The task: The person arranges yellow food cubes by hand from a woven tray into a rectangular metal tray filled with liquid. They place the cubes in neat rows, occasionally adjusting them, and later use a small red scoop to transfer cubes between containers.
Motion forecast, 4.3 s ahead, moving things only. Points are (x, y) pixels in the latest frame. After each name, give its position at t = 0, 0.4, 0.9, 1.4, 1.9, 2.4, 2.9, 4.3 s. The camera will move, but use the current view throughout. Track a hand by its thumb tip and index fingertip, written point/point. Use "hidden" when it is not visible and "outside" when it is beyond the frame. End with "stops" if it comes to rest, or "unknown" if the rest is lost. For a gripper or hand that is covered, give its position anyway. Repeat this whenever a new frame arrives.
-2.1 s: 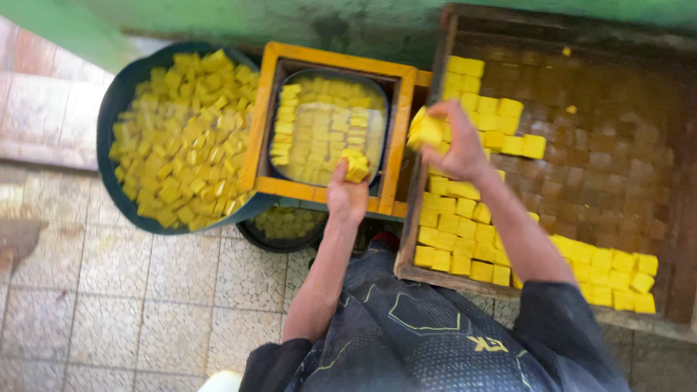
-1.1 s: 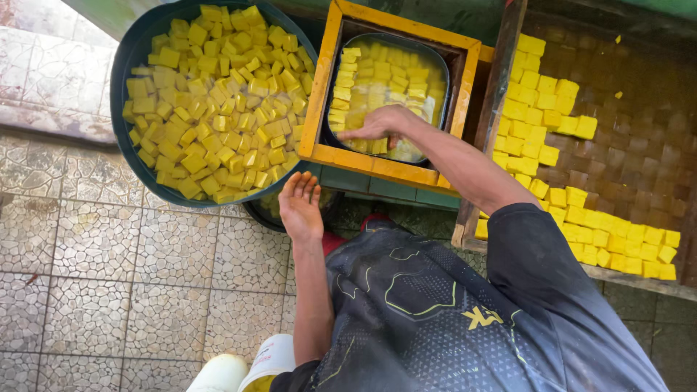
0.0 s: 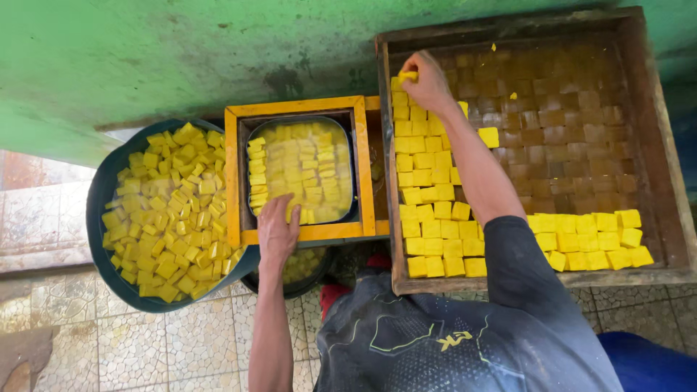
bunch of yellow tofu cubes: (406, 78) (402, 88) (386, 83) (313, 209) (298, 217) stops
bunch of yellow tofu cubes: (462, 109) (462, 109) (462, 109) (462, 109) (462, 109) (450, 103) (331, 200) (327, 182)
left hand: (298, 207)/(291, 195) (277, 238)/(270, 232) (244, 261)/(240, 256) (220, 277)/(218, 271) (268, 221)/(261, 215) (276, 235)/(267, 225) (345, 193)/(341, 183) (300, 180)/(316, 167)
right hand: (398, 75)/(399, 64) (405, 95)/(399, 85) (392, 77)/(367, 73) (302, 213)/(311, 190) (314, 179)/(314, 164) (445, 105)/(447, 92) (413, 96)/(414, 79) (398, 139)/(396, 117)

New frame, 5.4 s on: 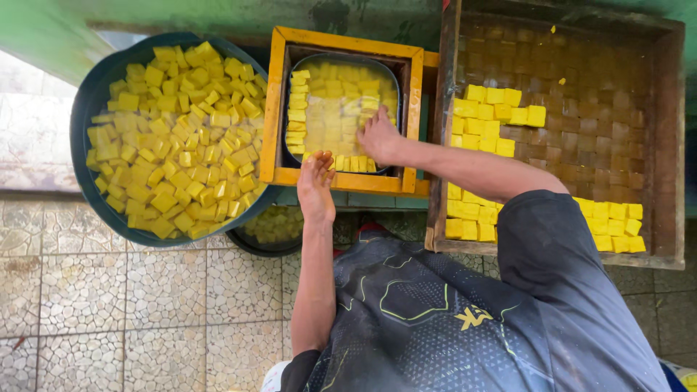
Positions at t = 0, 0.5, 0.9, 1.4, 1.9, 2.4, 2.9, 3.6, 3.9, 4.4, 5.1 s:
bunch of yellow tofu cubes: (376, 136) (387, 147) (387, 147) hidden hidden hidden hidden hidden hidden hidden hidden
bunch of yellow tofu cubes: (536, 115) (536, 115) (536, 115) (523, 115) (499, 112) (502, 108) (459, 97) (384, 104) (390, 110) (399, 118) (399, 118)
bunch of yellow tofu cubes: hidden hidden hidden hidden hidden hidden (523, 94) (523, 94) (523, 94) (520, 98) (437, 104)
left hand: (310, 160)/(320, 153) (371, 134)/(362, 127) (392, 123)/(398, 102) (393, 128)/(400, 120) (391, 134)/(392, 112) (393, 137)/(396, 115) (397, 138)/(400, 117) (399, 127)/(388, 109) (400, 119)/(385, 101) (401, 101)/(393, 85) (428, 97)/(422, 84)
right hand: (375, 154)/(366, 130) (448, 101)/(458, 76) (558, 118)/(567, 118) (537, 109)/(550, 106) (500, 104)/(521, 99) (497, 114)/(510, 93) (463, 109)/(465, 76) (396, 118)/(398, 107) (394, 96)/(386, 85) (517, 91)/(535, 87) (451, 107)/(468, 79)

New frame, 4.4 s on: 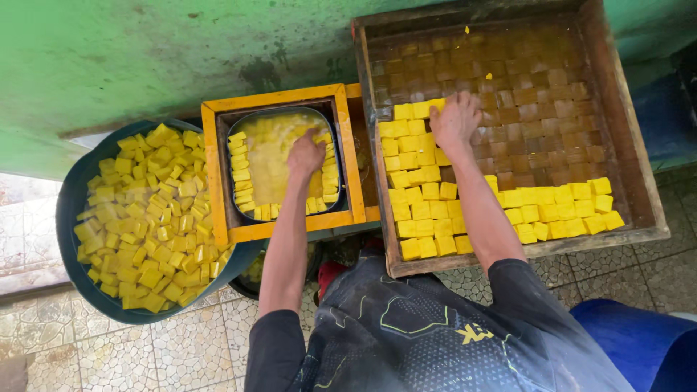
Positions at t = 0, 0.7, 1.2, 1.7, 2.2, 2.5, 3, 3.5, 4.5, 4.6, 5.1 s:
bunch of yellow tofu cubes: (438, 108) (348, 139) (314, 123) (321, 130) stops
bunch of yellow tofu cubes: hidden hidden (417, 130) (432, 142) (411, 128) (377, 178) (340, 199) (332, 203) (298, 187) (295, 189) (290, 189)
left hand: (325, 140)/(316, 126) (335, 136)/(333, 123) (325, 126)/(310, 108) (327, 127)/(318, 112) (376, 162)/(375, 153) (370, 153)/(372, 150) (320, 186)/(345, 178) (316, 191)/(333, 184) (256, 189)/(270, 172) (255, 189)/(269, 172) (252, 191)/(265, 177)
right hand: (433, 103)/(450, 94) (354, 142)/(360, 114) (455, 135)/(467, 131) (432, 144)/(447, 138) (405, 126)/(426, 110) (394, 152)/(389, 130) (403, 125)/(402, 112) (418, 157)/(414, 136) (291, 209)/(289, 171) (283, 217)/(276, 179) (263, 216)/(252, 181)

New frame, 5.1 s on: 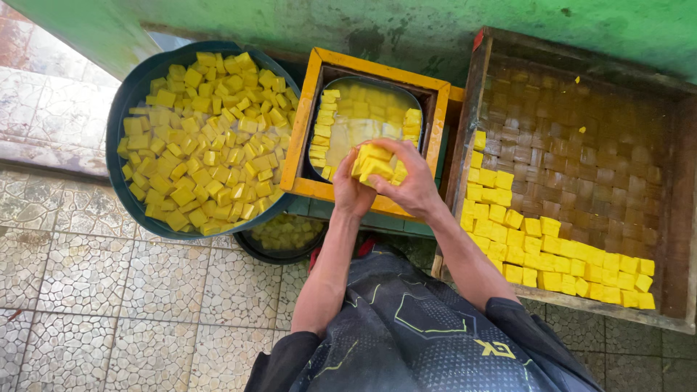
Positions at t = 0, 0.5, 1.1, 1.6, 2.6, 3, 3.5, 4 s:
bunch of yellow tofu cubes: (377, 164) (360, 163) (363, 98) (357, 92) stops
bunch of yellow tofu cubes: hidden hidden (478, 143) (478, 143) (455, 205) (422, 199) (406, 181) (404, 140)
left hand: (351, 152)/(367, 143) (319, 149)/(361, 136) (323, 166)/(330, 149) (291, 187)/(304, 174) (451, 191)/(458, 190) (411, 185)/(426, 189) (371, 166)/(401, 163) (382, 106)/(386, 93)
right hand: (375, 179)/(379, 142) (360, 189)/(382, 147) (370, 83)/(381, 96) (369, 96)/(367, 88) (501, 189)/(505, 169) (500, 187)/(504, 175) (408, 206)/(426, 169) (397, 143)/(399, 130)

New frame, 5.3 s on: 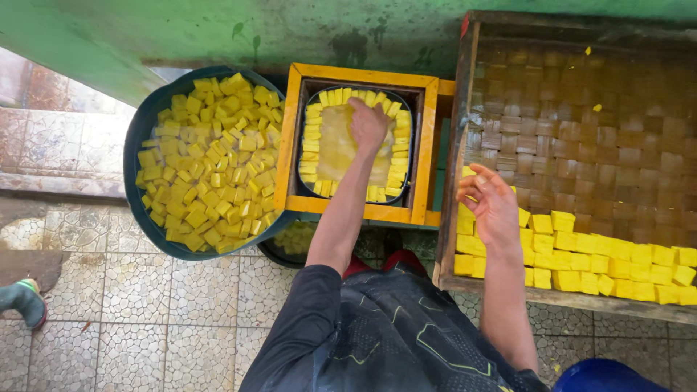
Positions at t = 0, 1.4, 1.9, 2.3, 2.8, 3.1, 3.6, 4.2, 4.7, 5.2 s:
bunch of yellow tofu cubes: (380, 103) (393, 121) stops
bunch of yellow tofu cubes: hidden (694, 264) (693, 262) (676, 263) (644, 264) (539, 254) (489, 230) (487, 216) (420, 210) (338, 181)
left hand: (383, 99)/(357, 97) (489, 228)/(494, 214) (487, 231)/(490, 221) (487, 229)/(490, 220) (536, 255)/(537, 251) (554, 249)/(552, 242) (489, 211)/(507, 219) (480, 201)/(497, 201) (374, 186)/(423, 184) (303, 184)/(306, 163)
right hand: (482, 180)/(474, 168) outside (688, 271)/outside (676, 270)/(693, 267) (634, 266)/(662, 261) (593, 262)/(623, 247) (613, 254)/(629, 252) (573, 251)/(604, 249) (415, 246)/(436, 217) (334, 174)/(338, 156)

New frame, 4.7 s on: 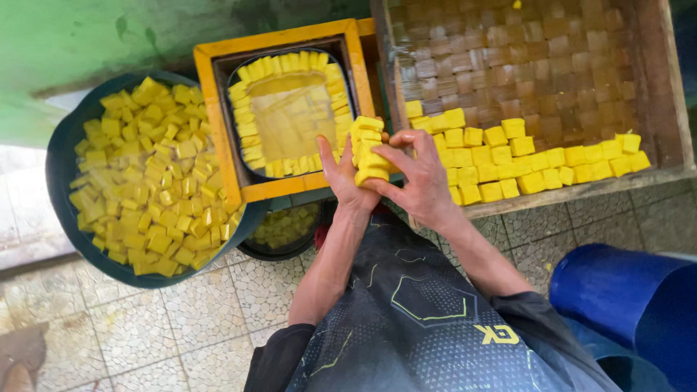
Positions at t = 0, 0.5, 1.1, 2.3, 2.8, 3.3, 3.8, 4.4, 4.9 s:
bunch of yellow tofu cubes: (369, 150) (284, 150) (263, 141) (265, 137) (265, 137) (265, 137) (265, 137) hidden hidden
yellow tofu cube: (414, 109) (414, 109) (414, 109) hidden (363, 167) (287, 206) (225, 256) hidden hidden
bunch of yellow tofu cubes: (514, 128) (514, 128) (514, 128) (493, 140) (456, 140) (299, 88) (248, 98) hidden hidden
left hand: (318, 141)/(365, 125) (248, 164)/(244, 143) (215, 245)/(222, 230) (406, 121)/(409, 115) (369, 167)/(362, 155) (287, 210)/(277, 203) (224, 258)/(213, 254) (292, 160)/(297, 147) (331, 152)/(341, 131)
right hand: (372, 185)/(381, 148) (276, 144)/(277, 126) (251, 155)/(252, 116) (488, 141)/(506, 131) (448, 146)/(472, 132) (292, 90)/(293, 70) (254, 105)/(248, 80) (487, 114)/(490, 102) (634, 148)/(644, 142)

